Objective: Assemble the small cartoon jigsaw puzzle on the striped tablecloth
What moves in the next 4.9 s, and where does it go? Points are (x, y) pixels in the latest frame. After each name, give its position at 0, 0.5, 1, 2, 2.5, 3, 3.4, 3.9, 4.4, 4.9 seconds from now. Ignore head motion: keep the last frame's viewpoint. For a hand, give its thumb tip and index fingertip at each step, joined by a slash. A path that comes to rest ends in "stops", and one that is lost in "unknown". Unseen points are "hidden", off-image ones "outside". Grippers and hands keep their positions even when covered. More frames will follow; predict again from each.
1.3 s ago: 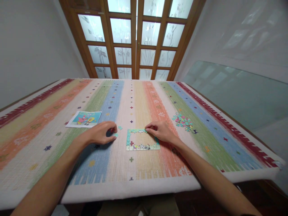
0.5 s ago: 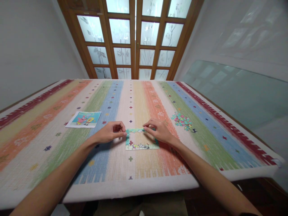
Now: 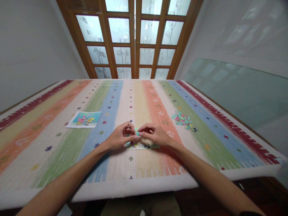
turquoise edge puzzle piece: (137, 133) (149, 128) (148, 129) (148, 130) hidden hidden hidden hidden hidden hidden
turquoise edge puzzle piece: (120, 127) (120, 127) (120, 128) (133, 131) (134, 132) (136, 130) stops
left hand: (138, 139)/(133, 134) (118, 130)/(120, 128) (120, 129)/(119, 129) (132, 134)/(133, 132) (135, 137)/(134, 133) (136, 137)/(137, 132) (129, 135)/(131, 134) stops
right hand: (139, 135)/(137, 134) (151, 127)/(149, 128) (150, 129)/(149, 132) (149, 129)/(150, 131) (145, 128)/(145, 130) (146, 128)/(145, 129) (152, 128)/(151, 129) (152, 129)/(152, 130) (156, 129)/(155, 131) (153, 131)/(152, 132)

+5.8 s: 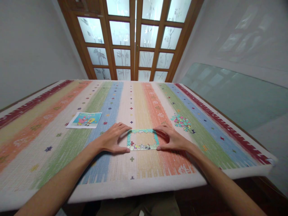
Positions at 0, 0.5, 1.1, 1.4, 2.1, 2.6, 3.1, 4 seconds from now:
partly assembled jigsaw puzzle frame: (143, 139) (142, 134) stops
left hand: (129, 152)/(132, 131) (128, 143)/(131, 126) (128, 142)/(130, 130) (128, 141)/(130, 130) (129, 142)/(131, 131) (129, 140)/(131, 128) (130, 139)/(131, 126) (124, 128)/(126, 122)
right hand: (157, 149)/(152, 131) (155, 140)/(151, 126) (156, 141)/(152, 125) (156, 140)/(152, 126) (156, 140)/(152, 130) (155, 140)/(151, 130) (154, 139)/(150, 131) (171, 120)/(168, 119)

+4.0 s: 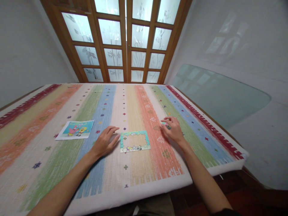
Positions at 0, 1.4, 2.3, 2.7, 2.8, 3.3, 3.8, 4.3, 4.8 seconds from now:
blue and pink puzzle piece: hidden (166, 126) (154, 131) stops
pale multicolored puzzle piece: hidden hidden hidden hidden hidden hidden (167, 119) (167, 120) (154, 122)
left hand: (117, 136)/(120, 129) (119, 137)/(123, 135) (123, 141)/(126, 138) (123, 141)/(126, 138) (123, 141)/(126, 138) (120, 137)/(118, 144) (120, 137)/(120, 143) (121, 138)/(121, 142) (123, 140)/(125, 139)
right hand: (162, 125)/(160, 124) (167, 124)/(164, 124) (155, 133)/(152, 132) (154, 133)/(152, 134) (154, 133)/(152, 134) (172, 122)/(169, 122) (167, 120)/(165, 120) (167, 120)/(168, 119) (155, 122)/(154, 123)

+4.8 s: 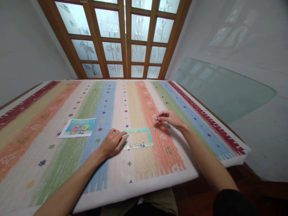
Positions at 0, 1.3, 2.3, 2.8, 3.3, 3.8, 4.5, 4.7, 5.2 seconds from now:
blue and pink puzzle piece: (155, 129) (155, 129) (155, 129) (155, 129) (155, 129) (155, 130) (139, 136) (135, 137) (135, 138)
pale multicolored puzzle piece: (156, 119) (134, 139) (136, 142) stops
left hand: (125, 138)/(127, 136) (132, 143)/(133, 140) (133, 148)/(136, 146) stops
right hand: (157, 119)/(157, 120) (134, 141)/(134, 140) (138, 142)/(137, 143) (139, 140)/(138, 142) (156, 130)/(155, 129) (156, 132)/(155, 130) (140, 136)/(139, 136) (137, 137)/(136, 138) (136, 137)/(136, 138)

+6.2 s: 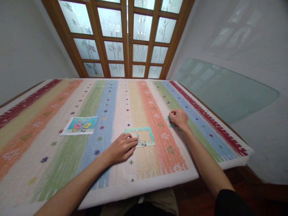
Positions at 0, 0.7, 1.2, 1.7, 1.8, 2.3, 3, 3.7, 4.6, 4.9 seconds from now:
light pastel puzzle piece: (170, 114) (161, 113) (137, 131) stops
turquoise patterned puzzle piece: hidden hidden hidden hidden hidden hidden hidden (180, 120) (162, 122) (141, 129)
right hand: (171, 114)/(169, 115) (162, 113)/(161, 113) (138, 132)/(136, 133) (137, 132)/(137, 134) (137, 133)/(137, 134) (138, 135)/(138, 136) (176, 109)/(171, 109) (180, 120)/(181, 121) (161, 120)/(162, 119) (143, 129)/(142, 130)

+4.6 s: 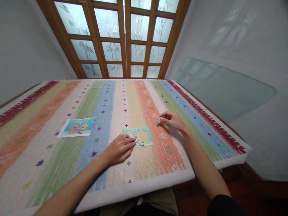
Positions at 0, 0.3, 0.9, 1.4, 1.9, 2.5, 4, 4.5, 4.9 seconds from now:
turquoise patterned puzzle piece: (159, 121) (139, 130) (137, 131) stops
small colorful puzzle piece: hidden hidden hidden hidden hidden hidden (181, 124) (178, 128) (173, 129)
right hand: (159, 119)/(160, 119) (141, 129)/(140, 130) (137, 134)/(137, 133) (137, 134)/(137, 133) (142, 129)/(138, 130) (184, 117)/(179, 117) (180, 122)/(180, 122) (178, 130)/(179, 128) (174, 131)/(172, 129)

